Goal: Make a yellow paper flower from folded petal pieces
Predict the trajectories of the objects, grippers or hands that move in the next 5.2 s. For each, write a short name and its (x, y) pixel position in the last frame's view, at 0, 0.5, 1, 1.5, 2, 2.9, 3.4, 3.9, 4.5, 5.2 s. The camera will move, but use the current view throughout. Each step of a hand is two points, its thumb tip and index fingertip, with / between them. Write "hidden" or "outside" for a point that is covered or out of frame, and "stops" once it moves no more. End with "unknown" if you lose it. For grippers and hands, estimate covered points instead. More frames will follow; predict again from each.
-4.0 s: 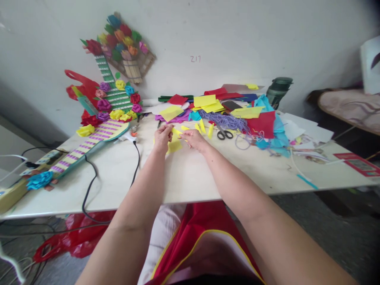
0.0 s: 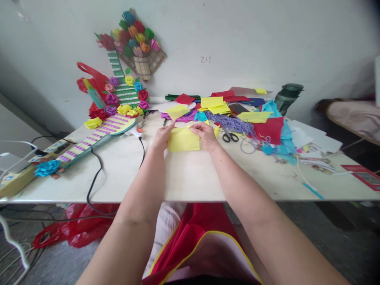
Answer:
yellow paper sheet: (183, 139) (184, 135) (184, 140) (186, 148) stops
left hand: (175, 123)/(175, 128) (177, 125)/(174, 126) (174, 121)/(175, 128) (185, 136)/(181, 138) (185, 135)/(183, 137) (182, 134)/(184, 132) (181, 133)/(185, 129) (179, 133)/(184, 129) (180, 131)/(183, 131) (184, 135)/(185, 133)

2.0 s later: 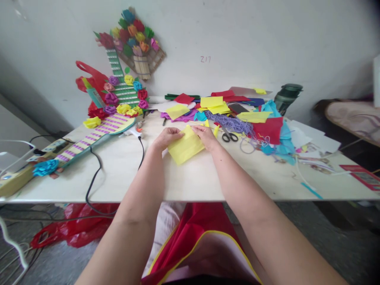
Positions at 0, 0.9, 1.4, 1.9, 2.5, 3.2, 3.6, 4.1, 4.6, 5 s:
left hand: (185, 135)/(183, 137) (182, 134)/(184, 132) (181, 133)/(185, 129) (178, 133)/(184, 129) (179, 131)/(183, 131) (184, 134)/(184, 133) (186, 134)/(187, 132) (183, 131)/(182, 137) stops
right hand: (191, 128)/(189, 128) (192, 133)/(191, 129) (193, 133)/(190, 129) (194, 133)/(190, 130) (194, 131)/(188, 132) (188, 134)/(187, 133) (187, 133)/(191, 138) (188, 134)/(192, 136) (190, 130)/(191, 137) (187, 135)/(193, 139)

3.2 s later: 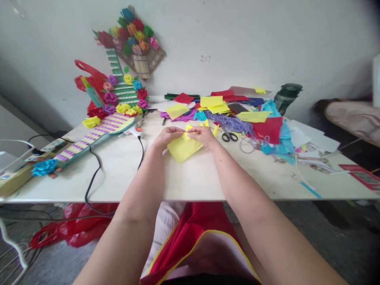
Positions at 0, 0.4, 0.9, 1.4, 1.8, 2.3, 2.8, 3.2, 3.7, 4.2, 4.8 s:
yellow paper sheet: (185, 146) (185, 146) (185, 146) (186, 147) (186, 148) (186, 140) (190, 136) (190, 139) stops
left hand: (183, 134)/(184, 133) (185, 134)/(186, 132) (183, 131)/(182, 136) (185, 134)/(183, 138) (186, 134)/(184, 138) (183, 129)/(180, 133) (185, 130)/(182, 131) (185, 129)/(186, 135) (183, 125)/(188, 133) (184, 125)/(188, 134) (186, 128)/(179, 136)
right hand: (187, 134)/(187, 132) (187, 133)/(191, 137) (188, 134)/(192, 136) (190, 129)/(190, 136) (187, 135)/(193, 139) (195, 123)/(194, 128) (190, 131)/(193, 127) (189, 135)/(190, 132) stops

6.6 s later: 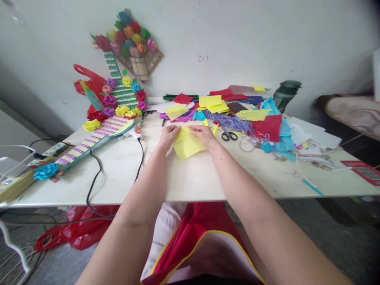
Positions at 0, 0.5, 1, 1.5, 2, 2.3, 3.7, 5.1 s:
yellow paper sheet: (188, 142) (187, 143) (187, 144) (187, 145) (185, 145) (186, 144) (190, 148) (190, 150)
right hand: (189, 131)/(187, 127) (190, 135)/(185, 132) (189, 136)/(185, 135) (189, 134)/(185, 130) (191, 133)/(190, 131) (191, 128)/(190, 131) (189, 131)/(191, 133) (187, 135)/(190, 138)

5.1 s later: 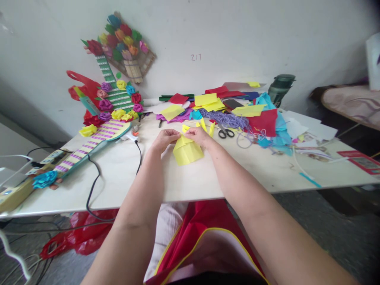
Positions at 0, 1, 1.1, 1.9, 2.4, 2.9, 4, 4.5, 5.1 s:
left hand: (182, 136)/(180, 137) (181, 134)/(178, 138) (181, 134)/(178, 138) (181, 132)/(176, 136) (180, 130)/(177, 134) (185, 134)/(178, 137) (183, 131)/(178, 133) (180, 127)/(176, 132) (177, 126)/(171, 135)

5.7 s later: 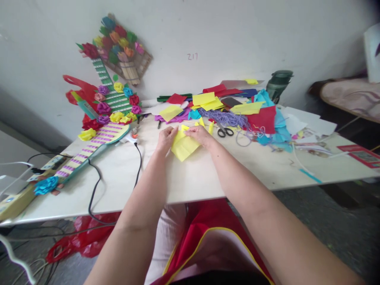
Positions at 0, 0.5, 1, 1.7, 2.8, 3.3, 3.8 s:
yellow paper sheet: (184, 146) (186, 148) (183, 131) (184, 134) (185, 137) stops
left hand: (180, 127)/(173, 136) (183, 133)/(179, 137) (172, 123)/(171, 130) (180, 129)/(176, 135) (178, 131)/(176, 136) (177, 134)/(176, 136) (175, 134)/(174, 136)
right hand: (184, 132)/(187, 136) (186, 133)/(189, 137) (188, 123)/(187, 128) (185, 132)/(187, 134) unknown

